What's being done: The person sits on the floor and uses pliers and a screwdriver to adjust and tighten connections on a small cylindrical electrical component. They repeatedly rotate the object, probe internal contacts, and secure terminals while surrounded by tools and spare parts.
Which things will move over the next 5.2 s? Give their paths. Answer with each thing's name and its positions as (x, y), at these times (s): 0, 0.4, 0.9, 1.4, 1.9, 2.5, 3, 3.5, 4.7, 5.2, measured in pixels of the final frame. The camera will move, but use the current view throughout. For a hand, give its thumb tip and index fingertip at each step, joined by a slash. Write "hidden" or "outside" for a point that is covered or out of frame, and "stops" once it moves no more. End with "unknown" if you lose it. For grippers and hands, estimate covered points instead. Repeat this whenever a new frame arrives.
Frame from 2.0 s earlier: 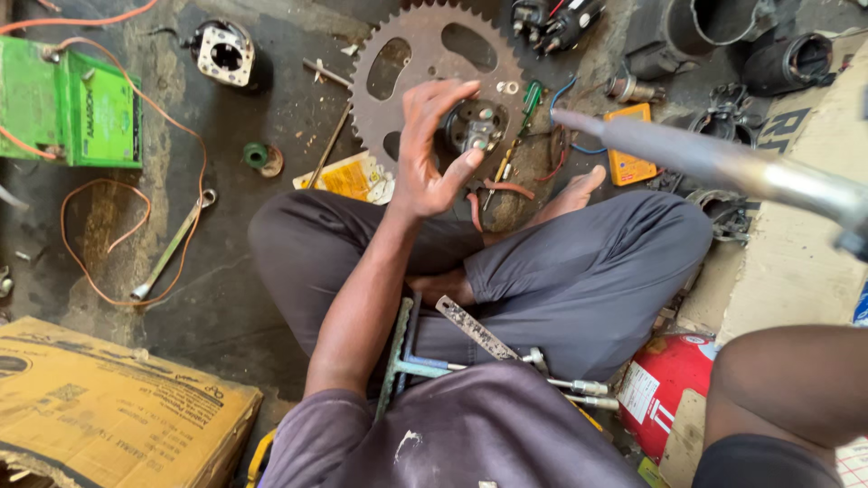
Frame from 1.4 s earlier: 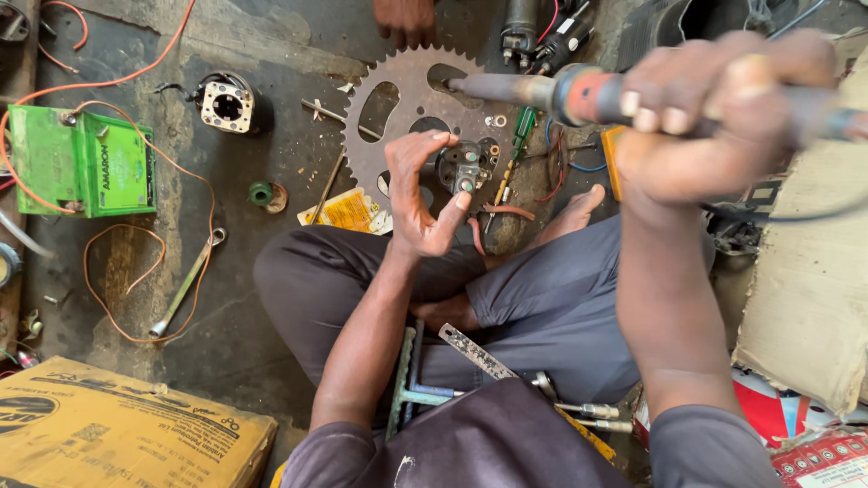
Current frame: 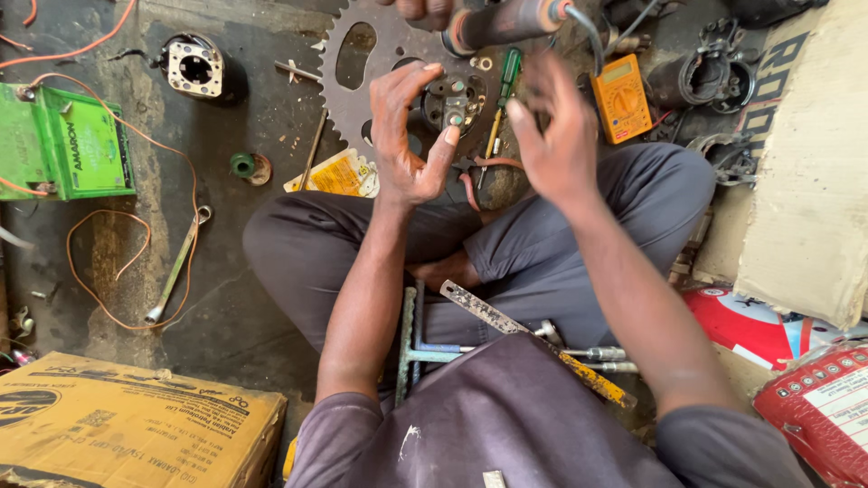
cylindrical starter solenoid: (452, 104) (466, 117) (464, 116) (462, 104) (468, 111) (471, 113) (469, 109) stops
red-handled needle-nose pliers: (479, 174) (482, 182) (550, 127) (561, 192) (543, 186) (553, 178) (553, 176) (543, 176) (531, 183) (527, 179)
left hand: (455, 128)/(430, 71) (473, 154)/(460, 79) (476, 147)/(460, 78) (475, 147)/(458, 59) (463, 151)/(462, 67) (461, 148)/(457, 76) (461, 148)/(454, 72) (465, 139)/(454, 72) stops
right hand: (518, 110)/(546, 53) (507, 178)/(505, 171) (532, 162)/(545, 168) (575, 232)/(541, 202) (573, 237)/(534, 192) (583, 227)/(548, 187) (581, 224)/(550, 193) (553, 189)/(553, 218) (546, 219)/(544, 226) (552, 233)/(550, 225)

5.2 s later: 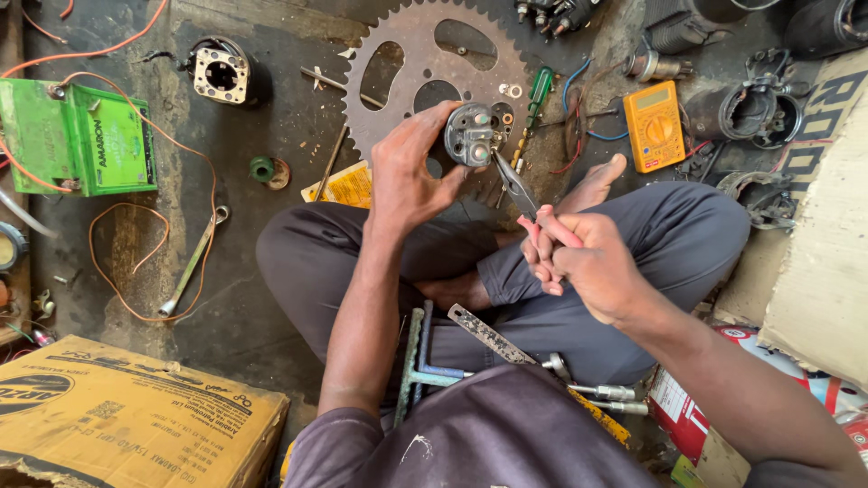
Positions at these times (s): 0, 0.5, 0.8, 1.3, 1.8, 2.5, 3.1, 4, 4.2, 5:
red-handled needle-nose pliers: (530, 211) (525, 214) (523, 214) (522, 216) (510, 217) (498, 217) (511, 222) (519, 217) (521, 218) (511, 226)
left hand: (468, 165)/(459, 103) (476, 164)/(460, 101) (480, 163)/(462, 102) (483, 166)/(464, 101) (485, 165)/(466, 101) (487, 167)/(466, 99) (481, 170)/(463, 101) (473, 168)/(465, 105) (470, 168)/(467, 104) (457, 161)/(464, 105)
right hand: (552, 269)/(550, 262) (533, 230)/(521, 247) (531, 241)/(542, 253) (545, 275)/(543, 251) (524, 270)/(534, 255) (512, 257)/(514, 260) (538, 277)/(520, 249) (548, 273)/(540, 257) (552, 272)/(518, 233) (524, 266)/(512, 252)

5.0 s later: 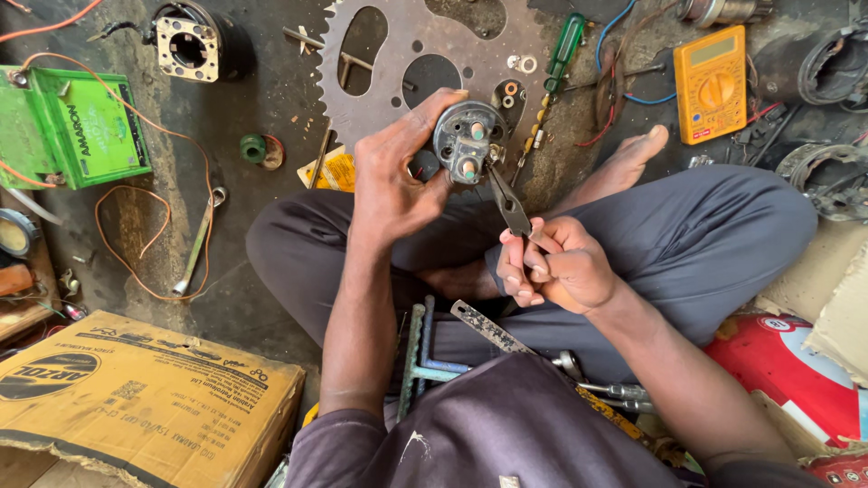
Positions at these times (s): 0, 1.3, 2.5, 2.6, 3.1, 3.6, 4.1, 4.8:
red-handled needle-nose pliers: (518, 226) (544, 213) (535, 217) stops
left hand: (453, 161)/(458, 96) (460, 163)/(453, 98) (449, 162)/(450, 97) (447, 162)/(450, 97) (452, 165)/(450, 97) (458, 166)/(451, 97) (462, 167)/(451, 102) (486, 175)/(456, 94)
right hand: (531, 271)/(519, 256) (564, 233)/(555, 231) (547, 246)/(543, 265) (549, 237)/(546, 253) (539, 255)/(533, 263) (549, 286)/(538, 280) (549, 283)/(535, 276) (556, 247)/(544, 250)

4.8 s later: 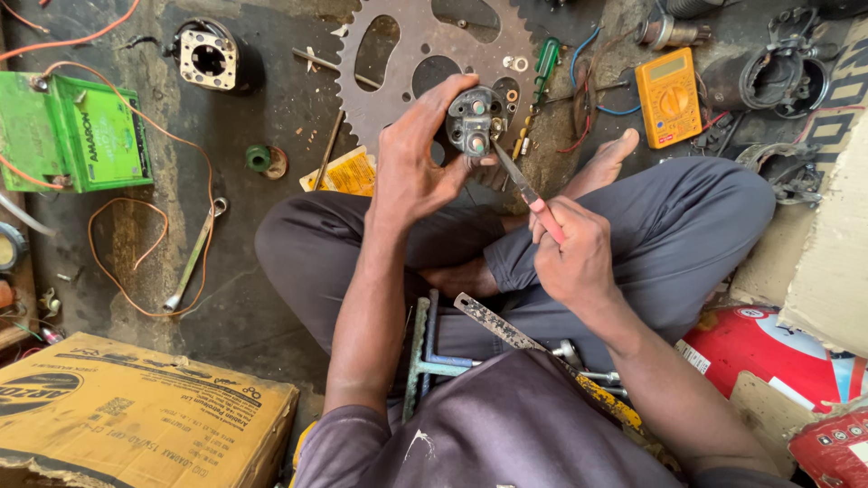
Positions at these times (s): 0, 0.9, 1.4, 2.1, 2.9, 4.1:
red-handled needle-nose pliers: (534, 202) (565, 187) (557, 170) (561, 168) (541, 180) (549, 181)
left hand: (492, 154)/(469, 74) (471, 150)/(468, 77) (472, 145)/(467, 76) (473, 149)/(469, 75) (481, 152)/(461, 70) (485, 162)/(468, 67)
right hand: (554, 225)/(544, 228) (585, 224)/(567, 194) (563, 190)/(558, 185) (560, 168)/(576, 174) (548, 206)/(528, 205) (556, 201)/(548, 192)

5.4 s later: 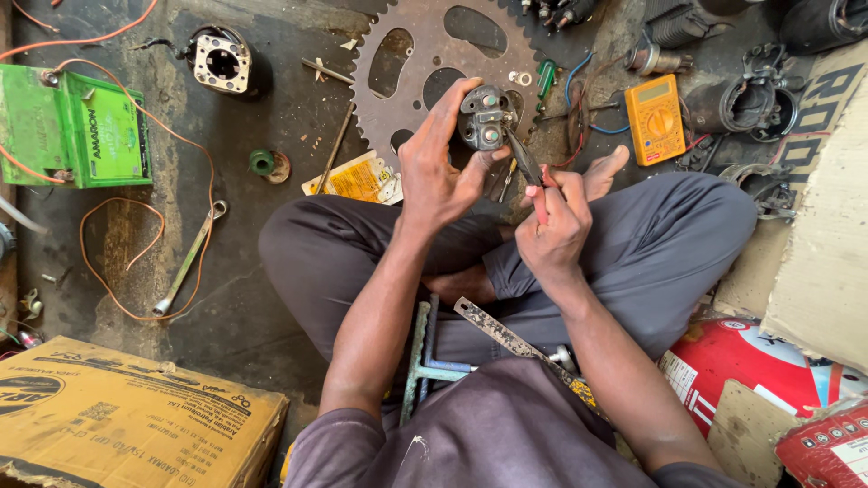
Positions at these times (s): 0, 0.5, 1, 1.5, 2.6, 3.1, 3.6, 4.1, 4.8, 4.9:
red-handled needle-nose pliers: (536, 183) (520, 187) (518, 199) (577, 170) (540, 186) (530, 209) (525, 214) (519, 214) stops
left hand: (506, 147)/(467, 80) (503, 141)/(466, 78) (509, 152)/(474, 75) (485, 169)/(481, 80) (492, 169)/(475, 88) (485, 156)/(472, 88) (483, 155)/(475, 89) stops
right hand: (539, 188)/(536, 178) (521, 224)/(508, 221) (504, 245)/(493, 232) (582, 178)/(597, 157) (551, 197)/(546, 189) (531, 268)/(510, 249) (556, 275)/(536, 245) (551, 278)/(538, 257) (548, 275)/(548, 259) (547, 275)/(547, 261)

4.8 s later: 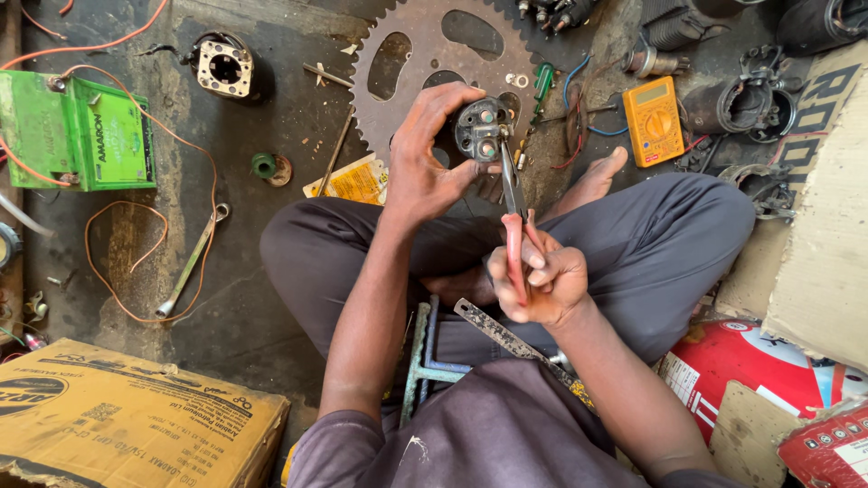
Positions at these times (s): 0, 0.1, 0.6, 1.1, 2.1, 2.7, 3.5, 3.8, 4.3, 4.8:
red-handled needle-nose pliers: (515, 214) (514, 213) (512, 213) (514, 210) (509, 186) (505, 193) (496, 206) stops
left hand: (474, 160)/(474, 95) (473, 160)/(475, 95) (475, 161)/(476, 95) (480, 162)/(476, 90) (490, 173)/(476, 89) (476, 173)/(459, 74) (485, 164)/(472, 87) (481, 164)/(474, 87) (484, 163)/(471, 89) (478, 169)/(474, 99)
right hand: (542, 279)/(543, 263) (541, 278)/(542, 264) (527, 276)/(536, 264) (519, 280)/(529, 264) (529, 196)/(534, 187) (461, 181)/(512, 94) (464, 167)/(489, 96) (466, 168)/(490, 97) (464, 174)/(494, 93) (467, 171)/(486, 100)

